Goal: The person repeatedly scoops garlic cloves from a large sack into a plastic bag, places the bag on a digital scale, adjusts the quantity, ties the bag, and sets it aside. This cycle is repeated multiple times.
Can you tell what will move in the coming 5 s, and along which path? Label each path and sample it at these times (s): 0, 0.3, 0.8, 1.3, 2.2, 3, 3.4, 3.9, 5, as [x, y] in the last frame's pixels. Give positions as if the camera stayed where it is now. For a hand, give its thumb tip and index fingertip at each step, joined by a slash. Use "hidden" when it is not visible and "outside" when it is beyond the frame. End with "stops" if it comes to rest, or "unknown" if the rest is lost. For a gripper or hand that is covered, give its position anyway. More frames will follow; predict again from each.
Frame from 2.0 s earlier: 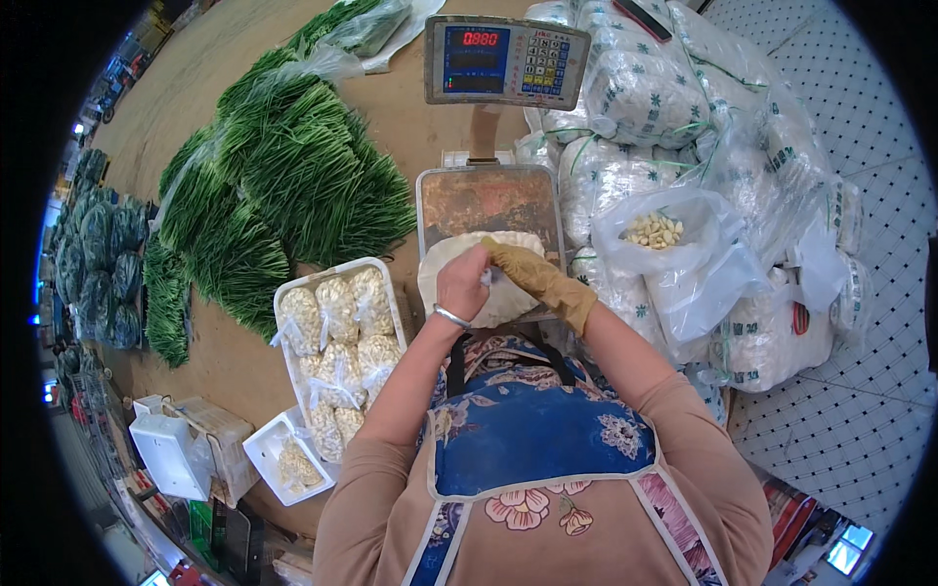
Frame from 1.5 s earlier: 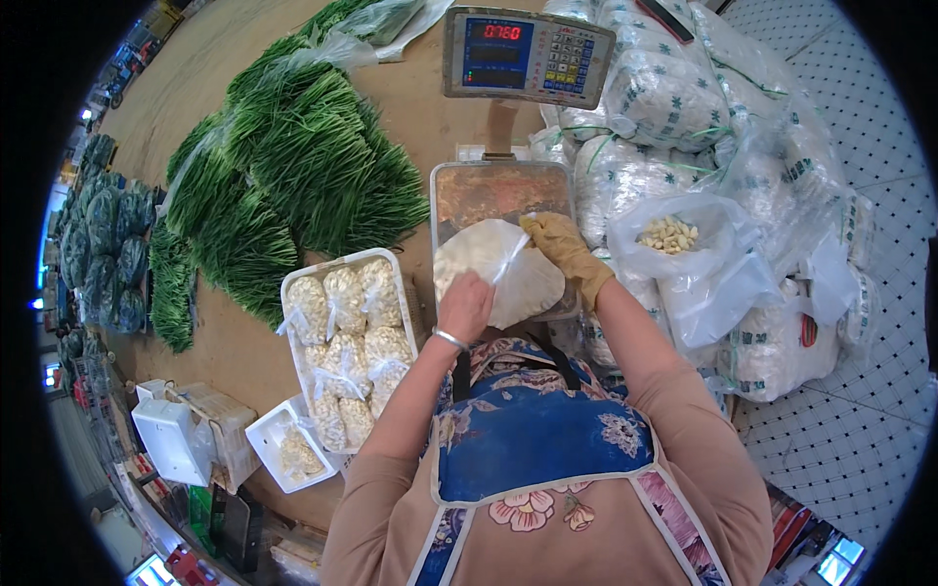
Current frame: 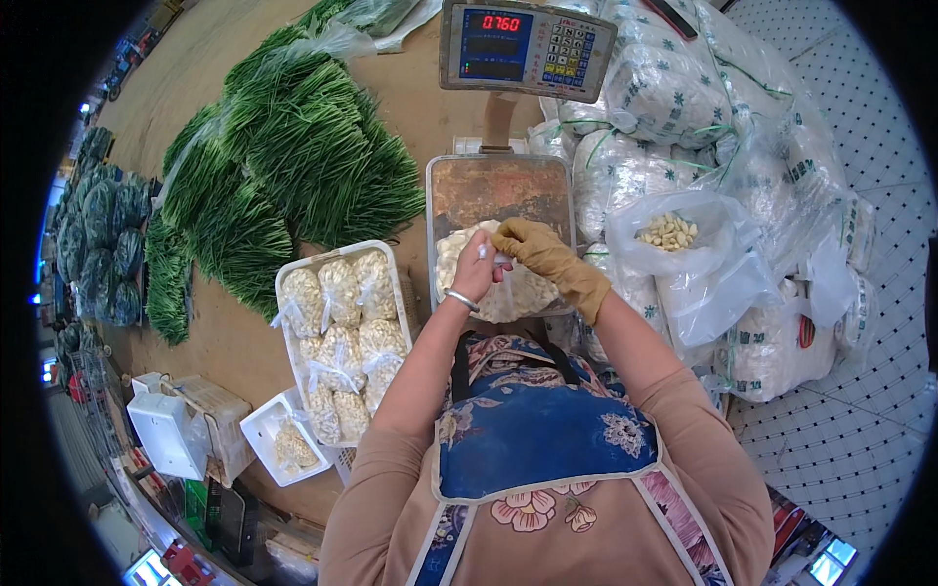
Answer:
clear plastic bag of garlic cloves: [495, 272] [493, 274] [495, 275] [493, 271] [418, 345] [306, 395] [380, 392] hidden hidden
clear plastic bag of garlic cloves: [674, 233] [674, 233] [674, 233] [674, 233] [674, 233] [674, 233] [674, 233] [674, 233] [530, 244]
left hand: [494, 239]/[501, 247] [497, 260]/[494, 254] [496, 263]/[493, 265] [485, 329]/[480, 333] [416, 356]/[413, 349] [329, 414]/[322, 408] [413, 382]/[409, 385] [568, 267]/[545, 239] [506, 258]/[509, 238]
right hand: [500, 242]/[502, 240] [512, 254]/[515, 256] [503, 230]/[507, 250] [519, 217]/[521, 225] [477, 296]/[470, 298] [489, 312]/[489, 316] [522, 313]/[515, 306] [728, 234]/[763, 217] [595, 239]/[592, 227]

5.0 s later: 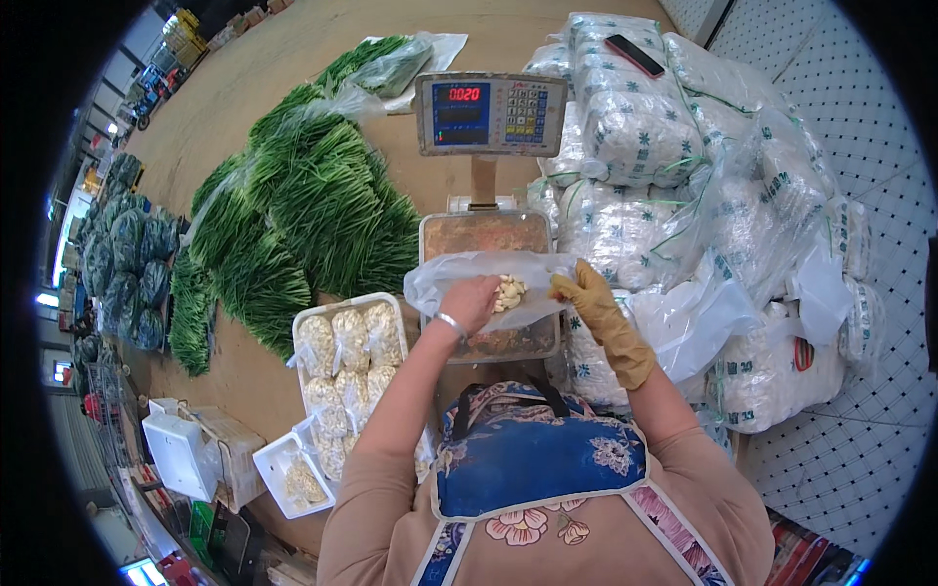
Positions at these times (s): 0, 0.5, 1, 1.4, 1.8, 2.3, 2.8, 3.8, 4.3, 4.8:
clear plastic bag of garlic cloves: [498, 289] [486, 301] [496, 279] [490, 285] [479, 266] [488, 282] [486, 275] [481, 340] stops
white plastic sack with green print: [701, 322] [701, 322] [701, 322] [701, 322] [701, 322] [701, 322] [701, 322] [720, 316] [562, 304] [476, 317]
left hand: [485, 303]/[488, 286] [439, 333]/[424, 331] [447, 306]/[444, 297] [443, 301]/[442, 283] [399, 291]/[399, 277] [489, 326]/[494, 310] [483, 333]/[490, 319] [576, 346]/[577, 319] [514, 314]/[545, 312] [430, 364]/[461, 353]
right hand: [558, 281]/[557, 270] [523, 303]/[525, 270] [542, 297]/[543, 277] [551, 281]/[557, 277] [549, 257]/[542, 253] [551, 255]/[555, 250] [486, 269]/[486, 260] [764, 305]/[766, 309] [585, 180]/[578, 186] [493, 213]/[481, 221]

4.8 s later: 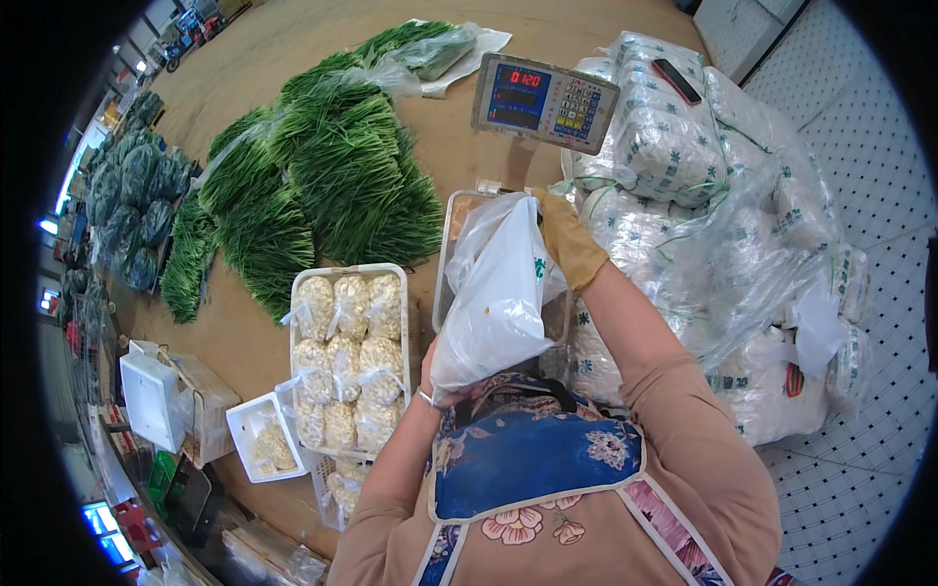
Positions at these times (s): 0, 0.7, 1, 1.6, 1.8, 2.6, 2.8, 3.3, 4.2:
clear plastic bag of garlic cloves: [472, 249] [472, 249] [472, 249] [472, 249] [472, 249] [472, 249] [472, 249] [472, 249] [499, 263]
white plastic sack with green print: [495, 293] [483, 248] [485, 225] [489, 240] [488, 242] [739, 430] [753, 524] [681, 489] [686, 454]
left hand: [445, 329]/[479, 323] [388, 292]/[444, 292] [371, 275]/[450, 282] [364, 281]/[442, 280] [354, 280]/[438, 287] [556, 282]/[597, 299] [597, 291]/[623, 309] [581, 291]/[597, 300] [461, 270]/[455, 263]
right hand: [532, 194]/[520, 200] [551, 195]/[532, 193] [562, 201]/[550, 199] [571, 210]/[566, 215] [574, 213]/[565, 218] [804, 484]/[813, 475] [773, 585]/[780, 576] [648, 498]/[641, 497] [530, 279]/[551, 269]

